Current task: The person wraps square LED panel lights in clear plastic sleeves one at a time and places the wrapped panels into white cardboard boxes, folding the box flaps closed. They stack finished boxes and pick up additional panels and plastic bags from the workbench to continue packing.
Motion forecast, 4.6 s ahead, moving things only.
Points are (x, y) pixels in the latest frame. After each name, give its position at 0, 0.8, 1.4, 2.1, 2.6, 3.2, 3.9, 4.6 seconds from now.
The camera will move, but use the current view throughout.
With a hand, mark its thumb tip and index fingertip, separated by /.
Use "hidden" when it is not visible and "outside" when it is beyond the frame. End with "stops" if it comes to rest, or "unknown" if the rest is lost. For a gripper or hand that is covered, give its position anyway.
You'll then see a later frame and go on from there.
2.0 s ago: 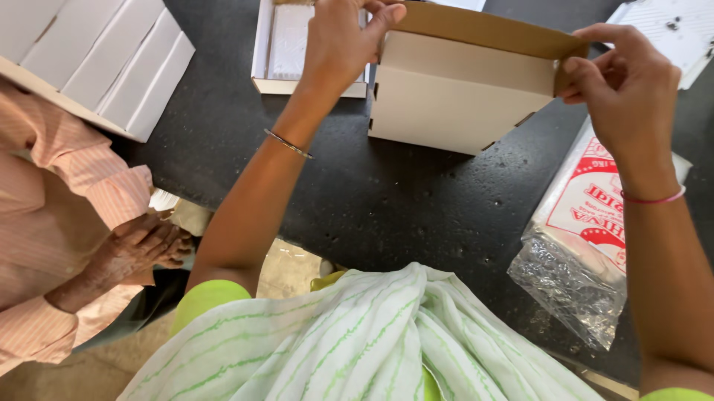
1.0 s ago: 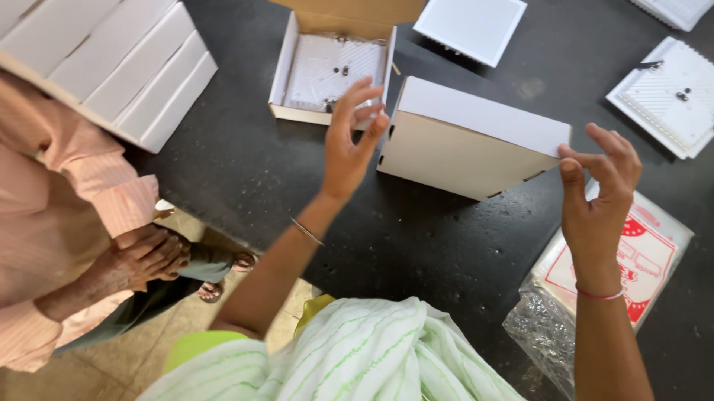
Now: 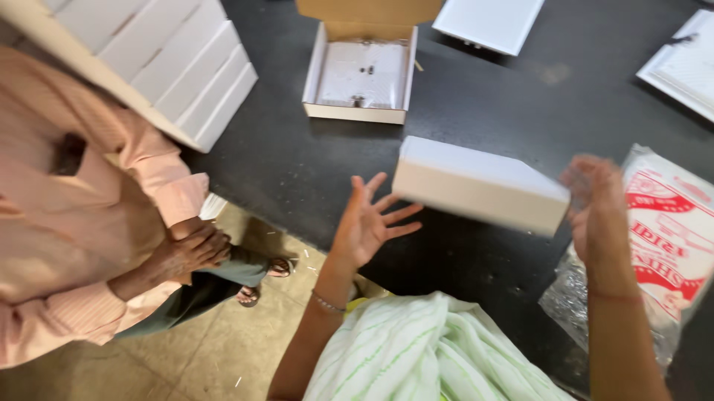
white cardboard box: (480, 184) (372, 159) (253, 144) (253, 139) (250, 112) (254, 125) stops
white cardboard box: (363, 69) (363, 69) (363, 69) (386, 85) (421, 144) (453, 194) (450, 199) (454, 188)
left hand: (356, 186)/(382, 176) (263, 189)/(290, 171) (249, 205)/(224, 198) (285, 202)/(236, 169) (298, 163)/(263, 131) (417, 92)/(389, 52) (396, 164)/(408, 151) (393, 243)/(400, 194)
right hand: (604, 166)/(583, 162) (445, 158)/(429, 150) (295, 150)/(299, 158) (404, 139)/(417, 137) (428, 206)/(438, 207) (585, 128)/(627, 115) (540, 203)/(535, 180) (486, 264)/(515, 216)

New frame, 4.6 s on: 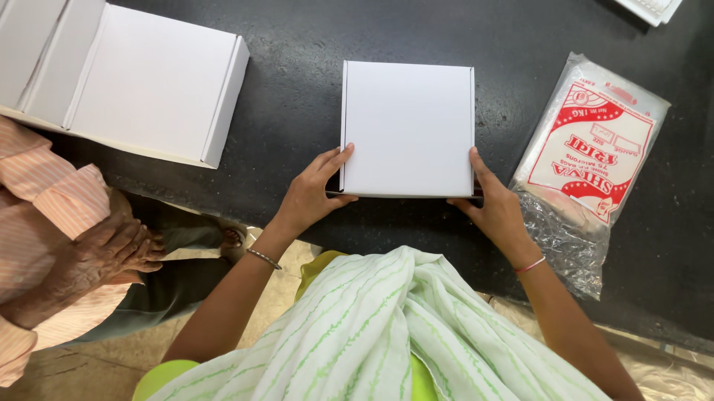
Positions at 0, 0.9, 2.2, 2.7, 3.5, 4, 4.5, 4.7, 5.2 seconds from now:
white cardboard box: (408, 129) (428, 36) (426, 21) (431, 28) (443, 51) (377, 143) (126, 77) (128, 66) (124, 59)
left hand: (354, 199)/(351, 146) outside outside unknown
right hand: (451, 201)/(475, 147) (536, 15)/outside outside (532, 14)/(527, 15) (406, 178)/(383, 175) (440, 160)/(419, 154) (235, 107)/(255, 91) (227, 90)/(252, 56) (210, 102)/(224, 66)

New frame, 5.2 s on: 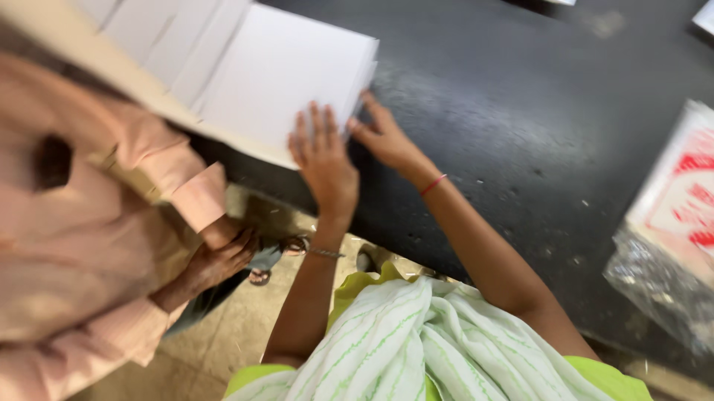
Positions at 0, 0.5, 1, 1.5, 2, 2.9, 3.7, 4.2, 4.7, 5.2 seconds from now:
square white LED panel: outside outside outside outside outside outside outside (591, 138) (632, 199) (546, 201)
square white LED panel: hidden hidden hidden hidden hidden outside outside (661, 197) (669, 164) (669, 164)
red-printed packet of plastic bags: (675, 223) (675, 223) (670, 219) outside outside stops
left hand: (339, 144)/(326, 107) (409, 178)/(393, 148) (650, 228)/(630, 184) outside (682, 274)/(691, 240) (551, 220)/(528, 188) (558, 218)/(533, 186) (564, 196)/(533, 161) (613, 218)/(584, 179) (433, 169)/(498, 176)
right hand: (349, 124)/(361, 92) (466, 308)/(450, 292) outside outside outside outside outside (641, 172)/(628, 167) (667, 221)/(658, 214) (604, 238)/(628, 227)

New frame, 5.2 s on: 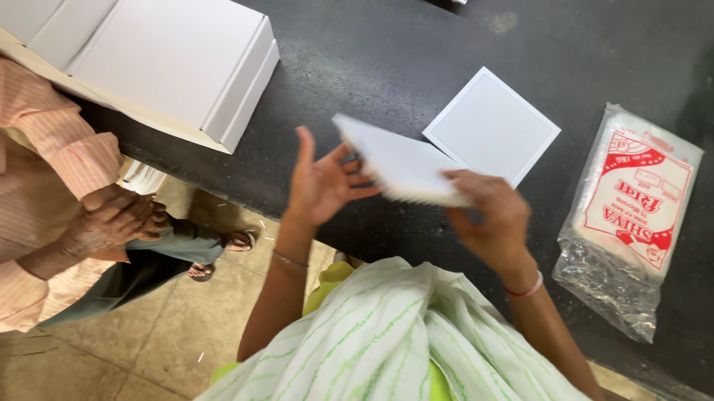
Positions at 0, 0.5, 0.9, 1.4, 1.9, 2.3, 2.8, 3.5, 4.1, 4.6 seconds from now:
square white LED panel: (402, 165) (341, 155) (384, 147) (377, 142) stops
square white LED panel: (492, 128) (493, 134) (539, 138) (529, 134) stops
red-printed packet of plastic bags: (627, 209) (627, 209) (627, 209) (627, 209) (627, 209) (627, 209) (630, 225) (614, 210) (628, 228) (632, 235)
left hand: (299, 133)/(368, 144) (300, 177)/(294, 155) (333, 165)/(333, 148) (349, 146)/(345, 121) (541, 307)/(540, 288) (587, 283)/(618, 271) (625, 320)/(632, 316) (600, 269)/(601, 219) (583, 271)/(602, 227) (611, 364)/(615, 354)
right hand: (448, 200)/(458, 184) (421, 166)/(421, 129) (462, 169)/(470, 149) (400, 268)/(389, 230) (581, 322)/(566, 275) outside (607, 257)/(613, 247) (616, 244)/(633, 233) (600, 298)/(621, 283) (629, 311)/(646, 302)

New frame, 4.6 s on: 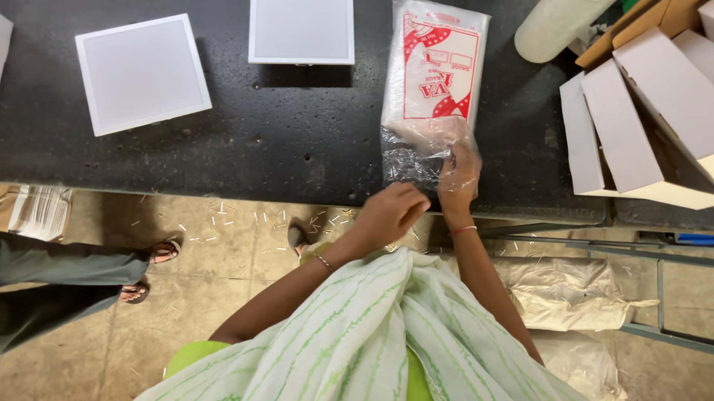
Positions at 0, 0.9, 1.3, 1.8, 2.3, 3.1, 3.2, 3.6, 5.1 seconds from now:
red-printed packet of plastic bags: (435, 89) (436, 98) (433, 100) (431, 97) (437, 76) (438, 66) (437, 66) (435, 70) (441, 61)
clear plastic sleeve: hidden hidden hidden (434, 179) (472, 217) (521, 238) (508, 232) (505, 245) (446, 220)
left hand: (419, 203)/(421, 192) (402, 174)/(418, 146) (416, 187)/(422, 166) (447, 168)/(456, 132) (463, 132)/(472, 105) (433, 121)/(428, 91) (430, 124)/(428, 94) (459, 126)/(448, 88) (431, 204)/(415, 137)
right hand: (447, 157)/(452, 141) (422, 180)/(425, 175) (432, 175)/(434, 173) (426, 198)/(429, 195) (548, 305)/(547, 299) (614, 254)/(620, 253) (584, 235)/(586, 238) (569, 259)/(569, 258) (453, 157)/(459, 156)

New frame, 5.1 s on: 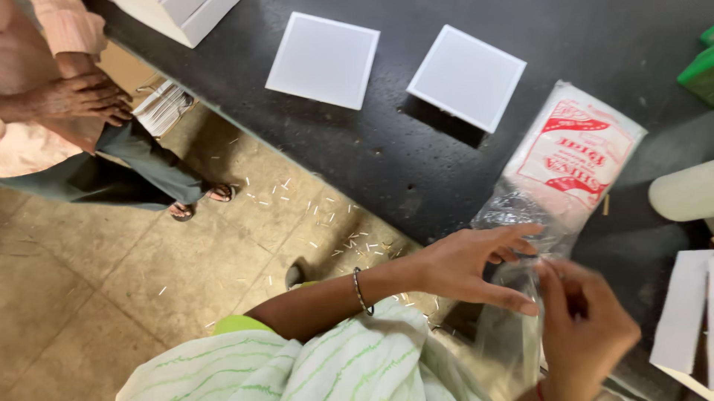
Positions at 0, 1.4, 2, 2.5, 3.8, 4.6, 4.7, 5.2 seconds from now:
clear plastic sleeve: (511, 323) (271, 173) (349, 161) (380, 164) outside outside outside (261, 44)
left hand: (511, 302)/(525, 234) (231, 96)/(228, 93) (291, 78)/(293, 102) (315, 62)/(304, 102) (368, 106)/(370, 118) (246, 20)/(248, 19) (236, 14)/(232, 11) (351, 65)/(322, 9)
right hand: (549, 270)/(555, 272) (324, 136)/(328, 130) (373, 95)/(373, 105) (455, 102)/(437, 128) outside outside (372, 12)/outside (319, 55)/outside

